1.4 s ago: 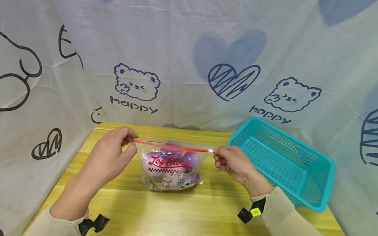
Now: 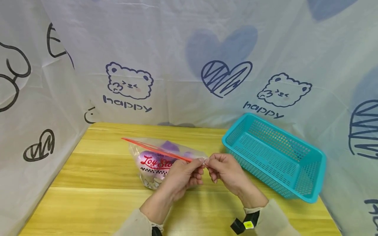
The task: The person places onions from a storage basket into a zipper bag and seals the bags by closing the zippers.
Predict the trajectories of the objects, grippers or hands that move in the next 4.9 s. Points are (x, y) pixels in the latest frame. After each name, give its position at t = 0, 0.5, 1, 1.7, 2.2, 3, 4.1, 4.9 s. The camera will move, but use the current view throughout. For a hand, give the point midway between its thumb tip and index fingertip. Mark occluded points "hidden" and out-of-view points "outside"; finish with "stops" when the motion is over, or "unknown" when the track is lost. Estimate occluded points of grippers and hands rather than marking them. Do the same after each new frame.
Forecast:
left hand: (202, 162) (199, 158) (195, 158) (194, 156) (188, 153) (188, 156) (184, 150) (183, 151)
right hand: (205, 163) (208, 160) (201, 159) (203, 157) (205, 152) (207, 156) (207, 150) (210, 150)

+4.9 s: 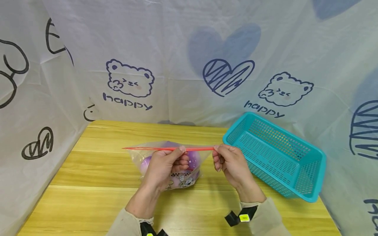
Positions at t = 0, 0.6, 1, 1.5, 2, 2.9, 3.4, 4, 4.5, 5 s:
clear Toy Story zipper bag of purple onions: (169, 166) (170, 166) (170, 165) (171, 167) (173, 168) (174, 168) (176, 167) (178, 167) stops
left hand: (185, 150) (182, 153) (184, 153) (182, 150) (179, 151) (178, 151) (174, 150) (172, 149) (167, 148) (164, 147)
right hand: (212, 150) (208, 152) (208, 152) (211, 149) (213, 149) (212, 150) (214, 149) (216, 149) (219, 148) (221, 146)

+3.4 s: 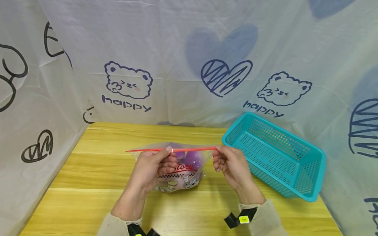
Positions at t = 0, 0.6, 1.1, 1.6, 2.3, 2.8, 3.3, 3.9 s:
clear Toy Story zipper bag of purple onions: (175, 168) (176, 168) (178, 167) (179, 167) (182, 167) (185, 167) (180, 167) (161, 171)
left hand: (173, 151) (171, 150) (166, 149) (163, 148) (158, 147) (150, 145) (144, 145) (127, 138)
right hand: (213, 150) (215, 149) (218, 148) (220, 147) (222, 147) (225, 145) (223, 147) (203, 146)

